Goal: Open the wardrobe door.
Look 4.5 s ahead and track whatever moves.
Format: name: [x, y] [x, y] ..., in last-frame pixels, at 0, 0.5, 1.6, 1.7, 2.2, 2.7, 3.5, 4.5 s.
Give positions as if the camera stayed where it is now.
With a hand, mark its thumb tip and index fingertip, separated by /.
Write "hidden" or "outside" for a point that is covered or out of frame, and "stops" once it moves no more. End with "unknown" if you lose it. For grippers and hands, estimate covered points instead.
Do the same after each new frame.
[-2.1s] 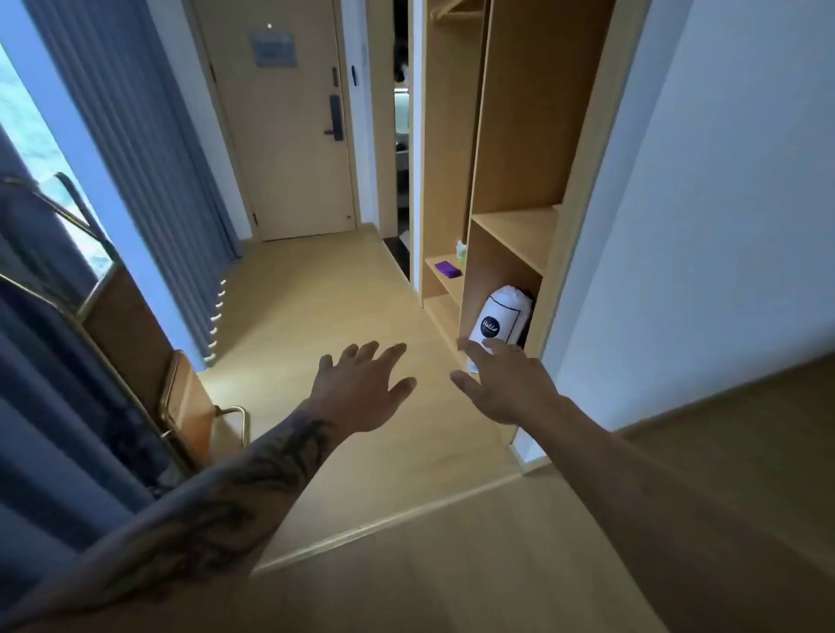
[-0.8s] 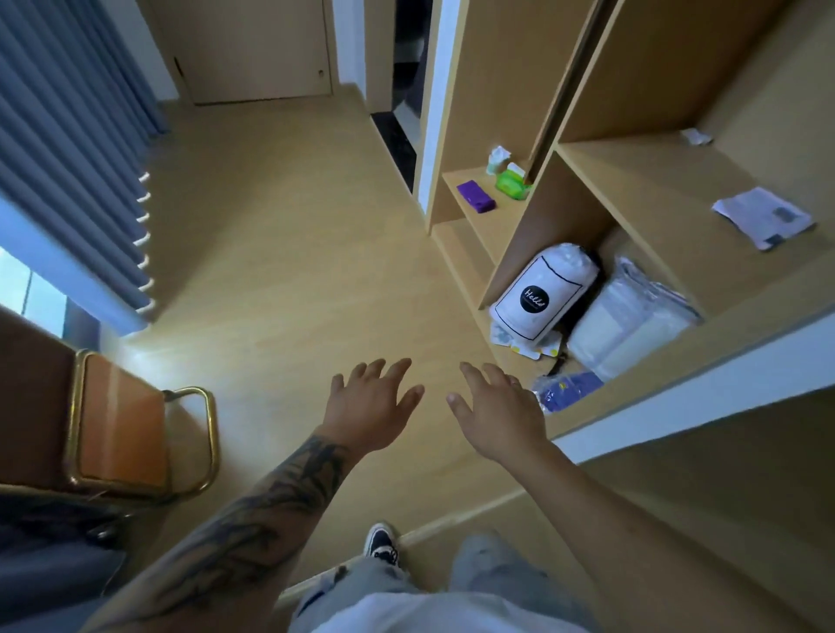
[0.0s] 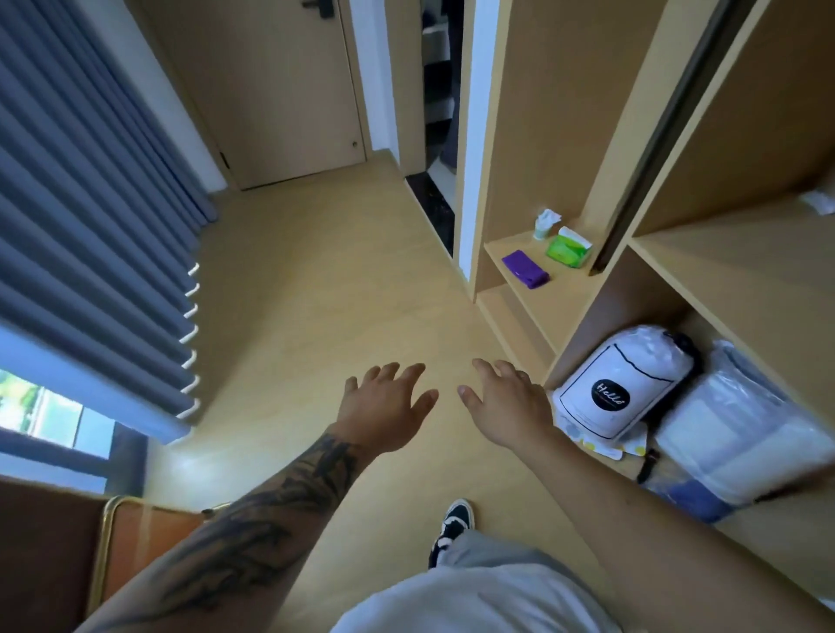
full-length mirror door: [665, 124] [665, 124] [665, 124] [786, 32] outside outside outside outside
left hand: [436, 389]/[420, 362] [497, 280]/[489, 268] [626, 137]/[660, 113] [632, 125]/[669, 99] [616, 111]/[653, 81] [594, 110]/[630, 84] [597, 100]/[625, 80] [624, 11]/outside
right hand: [463, 384]/[477, 360] [514, 288]/[526, 279] [641, 125]/[658, 139] [653, 100]/[671, 111] [668, 88]/[665, 89] [630, 92]/[633, 106] [635, 131]/[649, 139] [759, 144]/[765, 137]

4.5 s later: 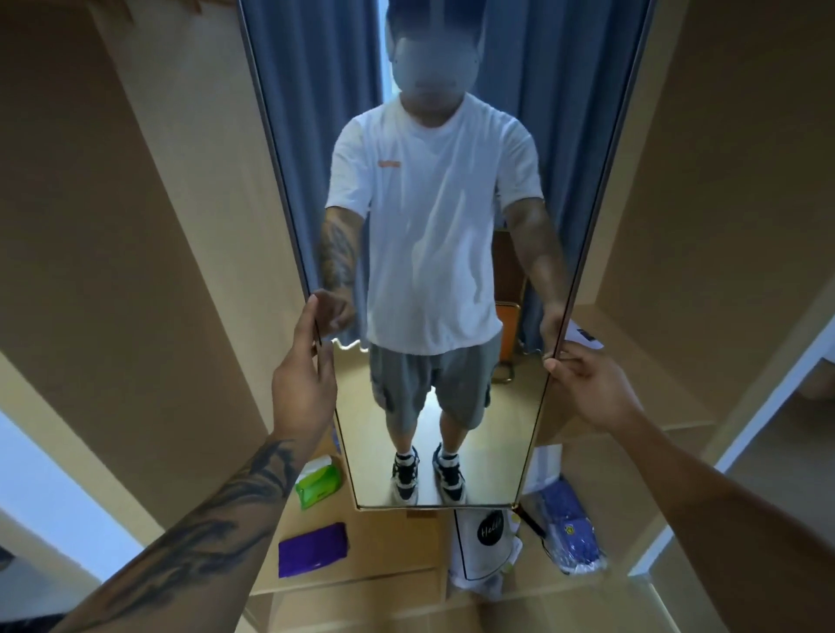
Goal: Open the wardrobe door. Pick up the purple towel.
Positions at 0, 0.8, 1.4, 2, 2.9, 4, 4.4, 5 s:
full-length mirror door: [444, 228] [437, 227] [463, 190] stops
purple towel: [313, 549] [313, 549] [313, 549] [313, 549] [313, 549] [275, 571] [239, 559] [289, 520]
left hand: [327, 342]/[307, 297] [318, 348]/[318, 338] [347, 498]/[335, 472] [280, 570]/[275, 547] [287, 572]/[281, 560] [238, 572]/[243, 568] [196, 549]/[201, 543] [266, 462]/[275, 462]
right hand: [549, 361]/[541, 354] [546, 369]/[545, 368] [438, 500]/[440, 475] [301, 576]/[311, 549] [315, 568]/[319, 562] [300, 543]/[304, 552] [276, 543]/[288, 556] [344, 509]/[359, 513]

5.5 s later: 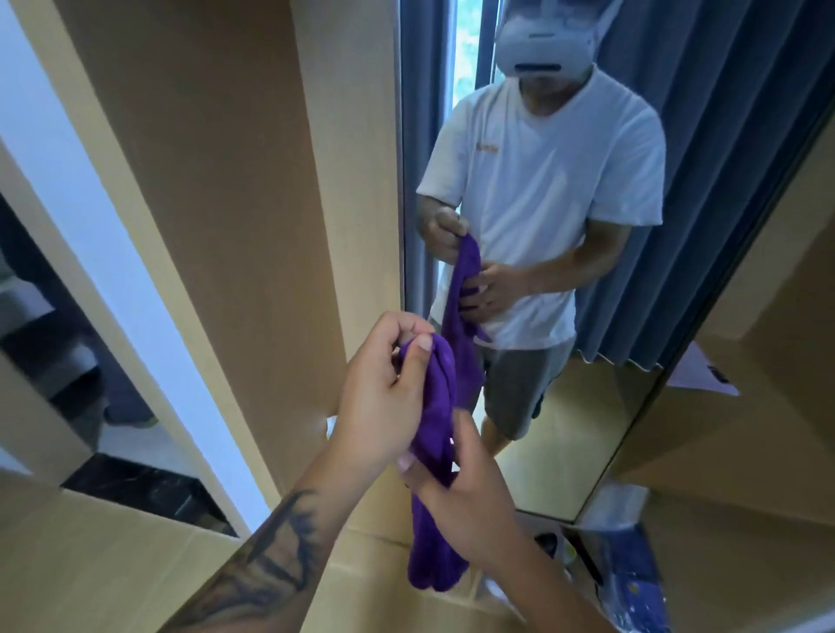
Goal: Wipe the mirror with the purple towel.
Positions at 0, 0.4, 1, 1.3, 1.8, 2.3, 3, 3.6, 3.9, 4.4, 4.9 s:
purple towel: [434, 450] [465, 380] [488, 211] [511, 120] outside outside outside outside outside outside outside
left hand: [421, 335]/[433, 340] [463, 277]/[467, 252] [486, 113]/[497, 76] [516, 27]/outside outside outside outside outside outside outside outside
right hand: [401, 455]/[419, 431] [504, 318]/[492, 282] [466, 202]/outside [547, 80]/outside outside outside outside outside outside outside outside

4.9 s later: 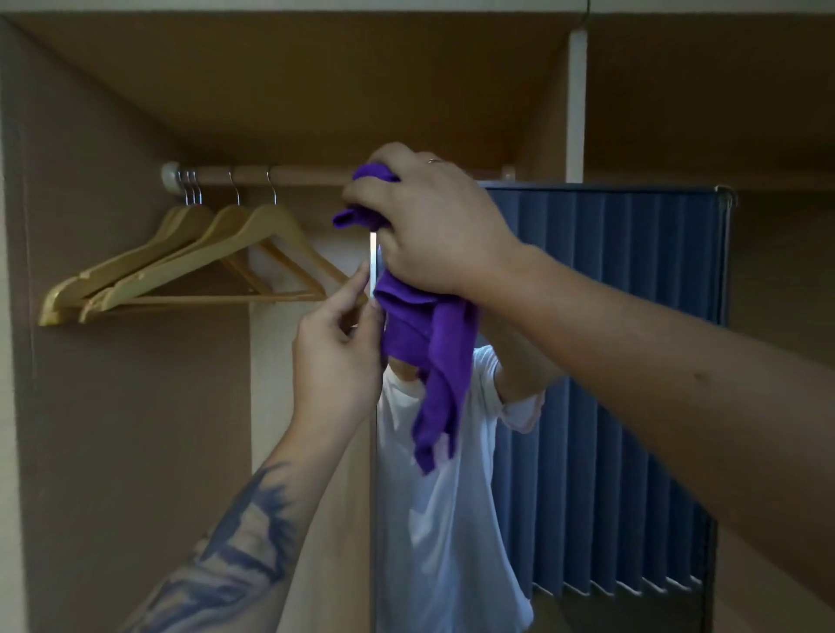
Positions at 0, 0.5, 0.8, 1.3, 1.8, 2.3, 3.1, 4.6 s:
purple towel: [428, 320] [513, 320] [453, 355] [431, 303] [523, 331] [457, 294] [442, 315] [411, 298]
left hand: [376, 304]/[374, 262] [380, 337]/[369, 292] [377, 363]/[374, 333] [378, 369]/[373, 340] [380, 371]/[373, 341] [455, 234]/[421, 192] [473, 198]/[430, 176] [411, 165]/[406, 147]
right hand: [381, 219]/[354, 192] [470, 193]/[459, 154] [338, 271]/[358, 255] [357, 152]/[381, 167] [427, 149]/[453, 164] [430, 84]/[410, 126] [502, 202]/[507, 201] [487, 207]/[505, 189]

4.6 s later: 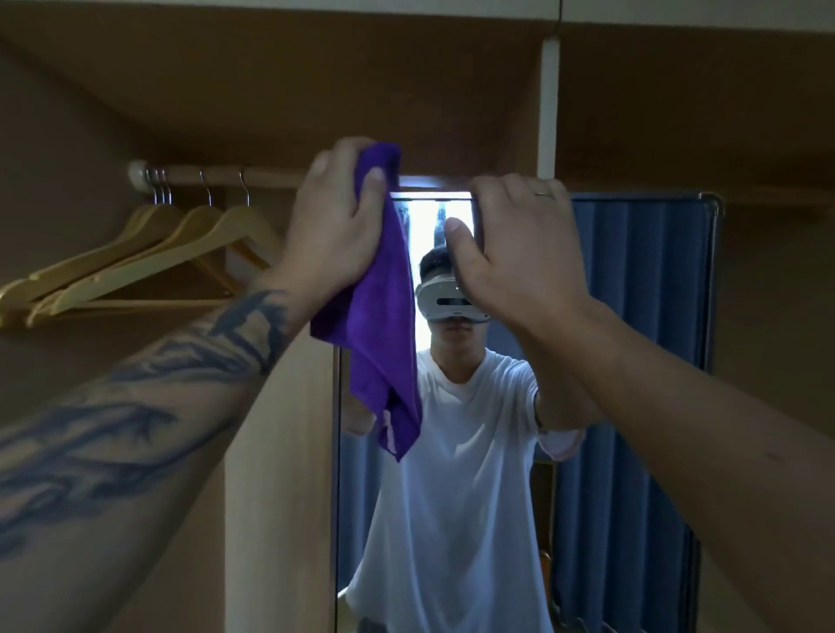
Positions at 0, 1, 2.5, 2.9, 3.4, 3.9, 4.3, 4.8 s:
purple towel: [378, 307] [374, 418] [372, 322] [376, 369] [378, 376] [375, 403] [377, 513] [373, 494]
left hand: [377, 170]/[374, 151] [337, 289]/[344, 271] [352, 187]/[360, 197] [351, 231]/[347, 237] [360, 281]/[342, 239] [351, 288]/[346, 267] [345, 388]/[346, 367] [335, 375]/[331, 336]
right hand: [455, 215]/[475, 197] [411, 304]/[426, 225] [420, 328]/[434, 258] [418, 329]/[433, 259] [420, 328]/[433, 259] [418, 327]/[433, 257] [431, 377]/[446, 314] [434, 384]/[448, 322]

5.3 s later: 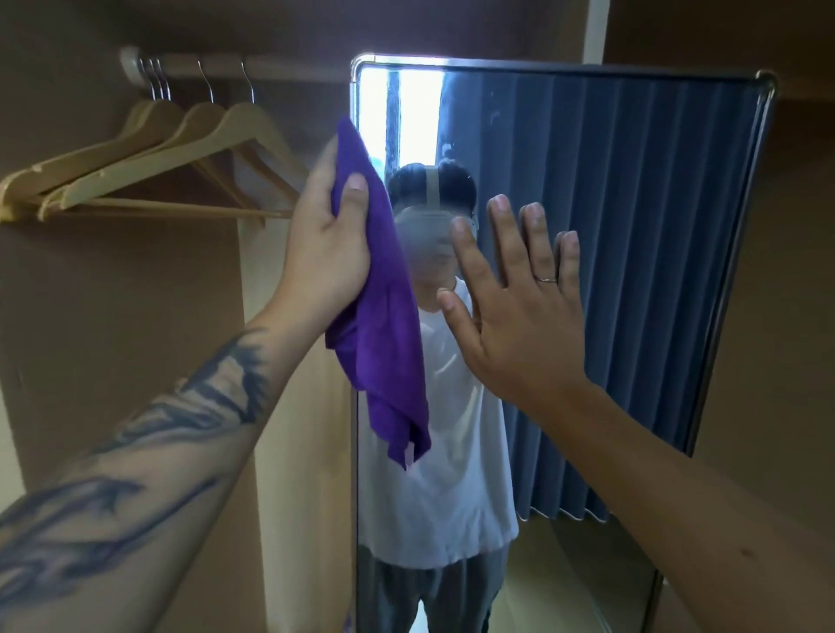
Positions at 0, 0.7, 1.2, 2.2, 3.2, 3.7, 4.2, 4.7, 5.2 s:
purple towel: [384, 300] [378, 332] [377, 449] [388, 404] [390, 540] [388, 433] [383, 465] [387, 537] [393, 559]
left hand: [354, 175]/[341, 135] [355, 209]/[340, 165] [359, 340]/[355, 298] [355, 291]/[355, 254] [359, 437]/[380, 424] [355, 330]/[376, 338] [355, 358]/[372, 362] [357, 426]/[376, 435] [358, 456]/[377, 475]
right hand: [454, 286]/[473, 219] [453, 286]/[472, 219] [454, 285]/[470, 218] [430, 348]/[455, 278] [427, 408]/[451, 348] [429, 407]/[453, 349] [431, 407]/[454, 351] [431, 414]/[454, 354] [432, 414]/[454, 355]

